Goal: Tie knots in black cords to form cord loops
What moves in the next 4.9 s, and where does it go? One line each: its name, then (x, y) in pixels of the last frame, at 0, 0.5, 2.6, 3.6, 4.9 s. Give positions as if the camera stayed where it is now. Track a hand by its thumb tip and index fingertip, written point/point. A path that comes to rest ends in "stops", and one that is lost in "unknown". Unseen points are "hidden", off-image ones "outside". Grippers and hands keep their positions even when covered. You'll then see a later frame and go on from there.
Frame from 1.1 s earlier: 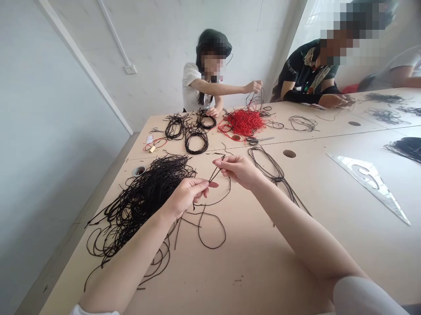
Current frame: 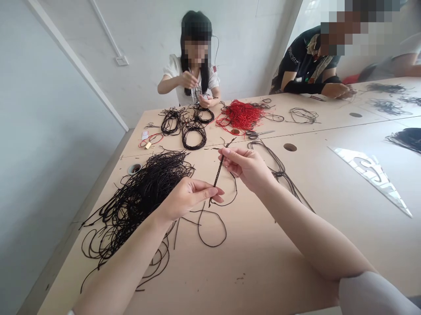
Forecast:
left hand: (220, 189)/(224, 196) (215, 171)/(225, 173) (213, 165)/(217, 166) (215, 169)/(215, 168) (227, 183)/(229, 186)
right hand: (224, 150)/(220, 154) (222, 154)/(222, 160) (223, 179)/(223, 178) (222, 185)/(225, 182) (221, 180)/(219, 184)

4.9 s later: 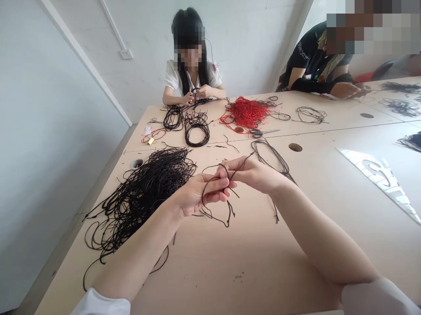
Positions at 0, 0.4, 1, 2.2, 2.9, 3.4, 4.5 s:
black cord with knotted loop: (222, 187) (220, 180) (215, 177) stops
left hand: (230, 181)/(232, 184) (227, 179)/(228, 178) (219, 170)/(218, 166) (217, 168)/(216, 161) (219, 171)/(222, 164) (199, 156)/(199, 149) (217, 170)/(218, 165)
right hand: (224, 178)/(222, 182) (228, 161)/(227, 164) (233, 169)/(230, 169) (219, 165)/(215, 169) (221, 164)/(222, 172) (226, 162)/(231, 166) (223, 162)/(219, 174)

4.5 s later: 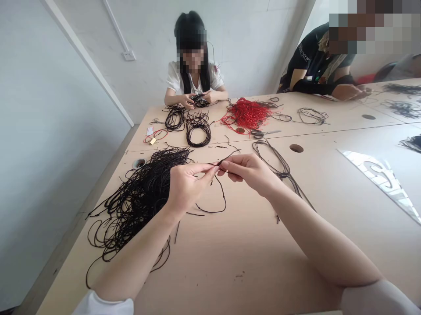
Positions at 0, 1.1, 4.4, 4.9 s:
black cord with knotted loop: (218, 175) (222, 193) (211, 199) (213, 196)
left hand: (218, 169)/(219, 165) (225, 194)/(221, 198) (215, 180)/(216, 182) (218, 181)/(219, 183)
right hand: (223, 162)/(219, 173) (224, 179)/(208, 172) unknown

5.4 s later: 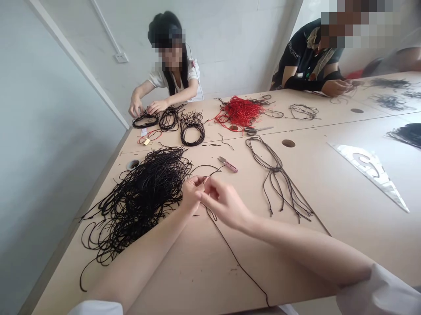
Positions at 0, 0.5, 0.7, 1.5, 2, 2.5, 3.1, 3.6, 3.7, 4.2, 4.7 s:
black cord with knotted loop: (208, 203) (209, 193) (208, 191) (209, 192) (215, 189) (211, 187) stops
right hand: (199, 199)/(207, 203) (221, 177)/(218, 174) (218, 179)/(215, 178) (216, 184)/(212, 183) (216, 179)/(216, 181) (219, 175)/(215, 173) (216, 177)/(214, 175) (214, 183)/(216, 181) (211, 188)/(212, 183) (219, 176)/(217, 178) (218, 180)/(212, 179)

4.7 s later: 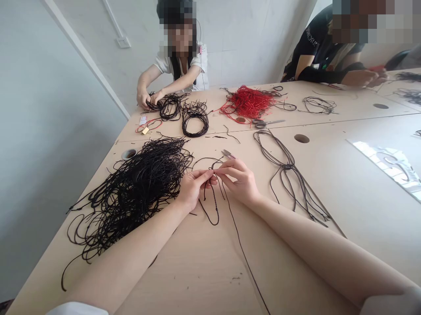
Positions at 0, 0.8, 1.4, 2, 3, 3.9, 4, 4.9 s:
black cord with knotted loop: (213, 184) (212, 184) (212, 182) (212, 183) (216, 191) (215, 205) (215, 200) (211, 182)
left hand: (213, 171)/(216, 174) (213, 173)/(214, 176) (212, 170)/(213, 174) (214, 172)/(215, 176) (219, 177)/(218, 181) unknown
right hand: (221, 173)/(215, 172) (220, 175)/(215, 175) (220, 170)/(217, 169) (221, 169)/(218, 170) (220, 177)/(214, 178) (210, 191)/(205, 195) (212, 184)/(205, 184) (224, 172)/(222, 173)

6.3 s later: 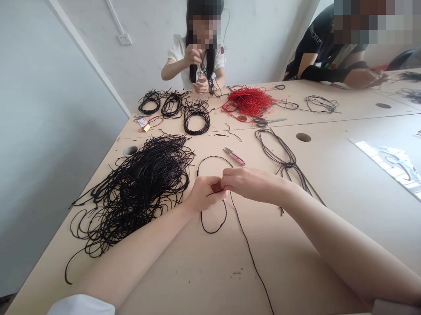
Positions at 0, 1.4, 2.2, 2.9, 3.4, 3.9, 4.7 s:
black cord with knotted loop: (220, 196) (216, 180) stops
left hand: (225, 192)/(223, 195) (215, 168)/(218, 169) (218, 171)/(217, 171) (213, 167)/(213, 167) (212, 167)/(211, 168) (217, 170)/(218, 169) (214, 167)/(217, 168)
right hand: (230, 184)/(229, 190) (222, 168)/(220, 169) (220, 169)/(217, 171) (220, 168)/(217, 171) (224, 168)/(221, 169) stops

